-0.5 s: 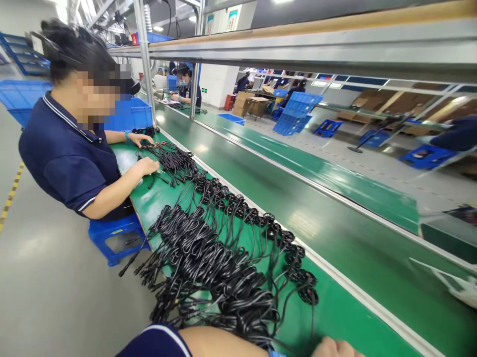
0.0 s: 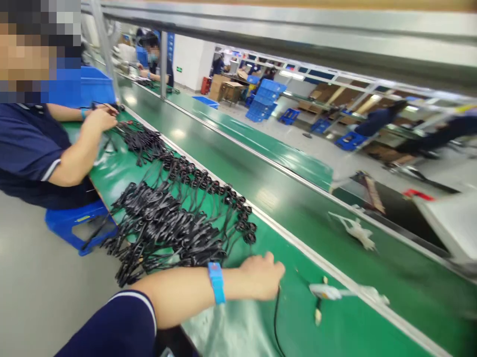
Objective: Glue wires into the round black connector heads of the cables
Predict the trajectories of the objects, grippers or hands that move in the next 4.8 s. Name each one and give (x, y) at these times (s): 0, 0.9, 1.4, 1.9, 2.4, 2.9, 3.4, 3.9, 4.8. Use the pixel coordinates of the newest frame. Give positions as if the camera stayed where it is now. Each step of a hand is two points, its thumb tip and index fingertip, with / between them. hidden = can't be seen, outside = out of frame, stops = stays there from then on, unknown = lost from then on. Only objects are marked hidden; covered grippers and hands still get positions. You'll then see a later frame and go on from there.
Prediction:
black bundled cable with round connector head: (278, 282) (284, 271) (300, 306) (303, 318) (305, 332) (298, 326) (286, 323) (293, 316) (292, 308)
left hand: (276, 285)/(277, 274) (295, 288)/(300, 274) (298, 317)/(308, 306) (306, 324)/(300, 306) (305, 320)/(306, 332) (307, 318)/(303, 332) (305, 319)/(299, 329) (293, 318)/(300, 313) (299, 325)/(296, 298)

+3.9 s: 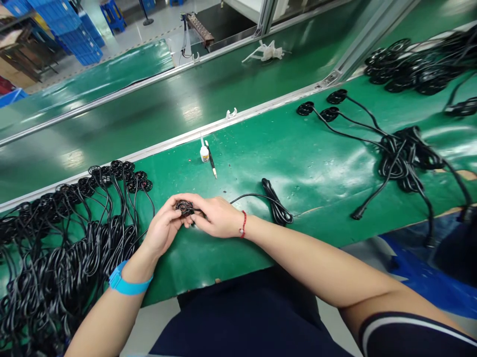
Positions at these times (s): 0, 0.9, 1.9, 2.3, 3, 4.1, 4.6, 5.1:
left hand: (182, 211)/(188, 200) (190, 208)/(185, 191) (193, 212)/(191, 196) (190, 208)/(188, 196) (184, 203)/(188, 196) (187, 206)/(187, 194) (187, 205)/(190, 198) (174, 204)/(191, 207)
right hand: (194, 215)/(177, 198) (192, 205)/(195, 207) (197, 208)/(198, 208) (197, 207)/(191, 202) (194, 210)/(184, 206) (199, 206)/(195, 209) (198, 208)/(189, 208) (198, 214)/(186, 207)

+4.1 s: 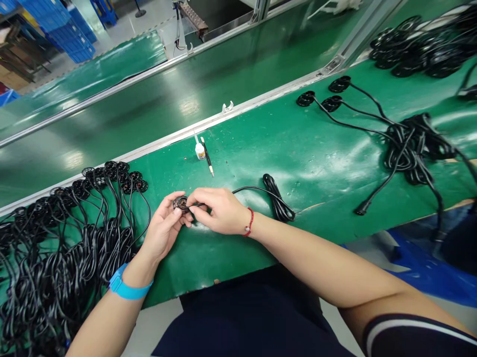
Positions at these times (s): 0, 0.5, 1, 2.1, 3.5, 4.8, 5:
black bundled cable with round connector head: (181, 204) (181, 208) (178, 214) (178, 204) (179, 205) (182, 206) (184, 207)
left hand: (182, 207)/(182, 195) (182, 207)/(185, 198) (166, 206)/(186, 208) (179, 210)/(177, 193) (183, 211)/(178, 195) (187, 213)/(181, 197) (188, 213)/(182, 198)
right hand: (194, 207)/(190, 210) (194, 209)/(184, 210) (192, 216)/(180, 209) (191, 207)/(191, 206) stops

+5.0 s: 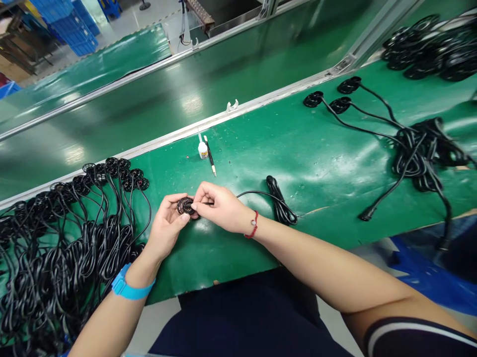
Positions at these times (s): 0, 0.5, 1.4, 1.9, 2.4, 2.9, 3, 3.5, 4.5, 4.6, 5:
left hand: (189, 213)/(183, 197) (189, 213)/(183, 197) (188, 213)/(186, 198) (186, 214)/(191, 202) (185, 215)/(192, 204) (188, 216)/(189, 200) (190, 217)/(189, 201) (183, 209)/(182, 196) stops
right hand: (193, 207)/(196, 206) (194, 207)/(197, 208) (195, 205)/(188, 210) (195, 208)/(193, 215) (196, 210)/(192, 216) (192, 212)/(192, 215) (192, 212)/(195, 215) (200, 203)/(187, 200) (199, 203)/(199, 208) stops

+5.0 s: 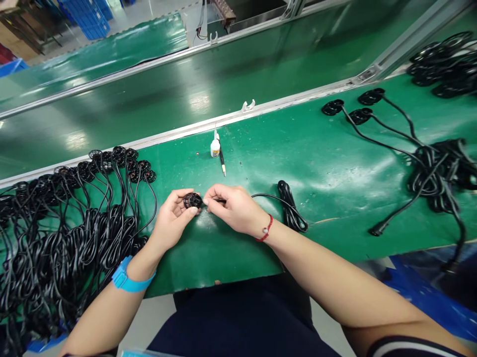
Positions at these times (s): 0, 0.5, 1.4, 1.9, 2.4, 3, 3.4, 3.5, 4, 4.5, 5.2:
black bundled cable with round connector head: (192, 201) (192, 201) (192, 199) (190, 202) (190, 202) (189, 204) (186, 204) (186, 204) (190, 211) (192, 212) (187, 208)
left hand: (198, 207)/(192, 194) (197, 209)/(191, 193) (196, 207)/(191, 190) (197, 208)/(192, 194) (195, 208)/(191, 195) (195, 208)/(191, 197) (190, 207)/(188, 198) (190, 207)/(188, 198) (192, 217)/(191, 205) (196, 224)/(196, 204) (192, 210)/(194, 204)
right hand: (205, 200)/(207, 206) (203, 203)/(205, 208) (204, 205)/(207, 208) (204, 208)/(206, 210) (204, 207)/(205, 212) (202, 209)/(204, 213) (197, 212)/(200, 213) (197, 212)/(200, 212) (204, 217)/(209, 226) (202, 214)/(206, 222) (202, 210)/(204, 212)

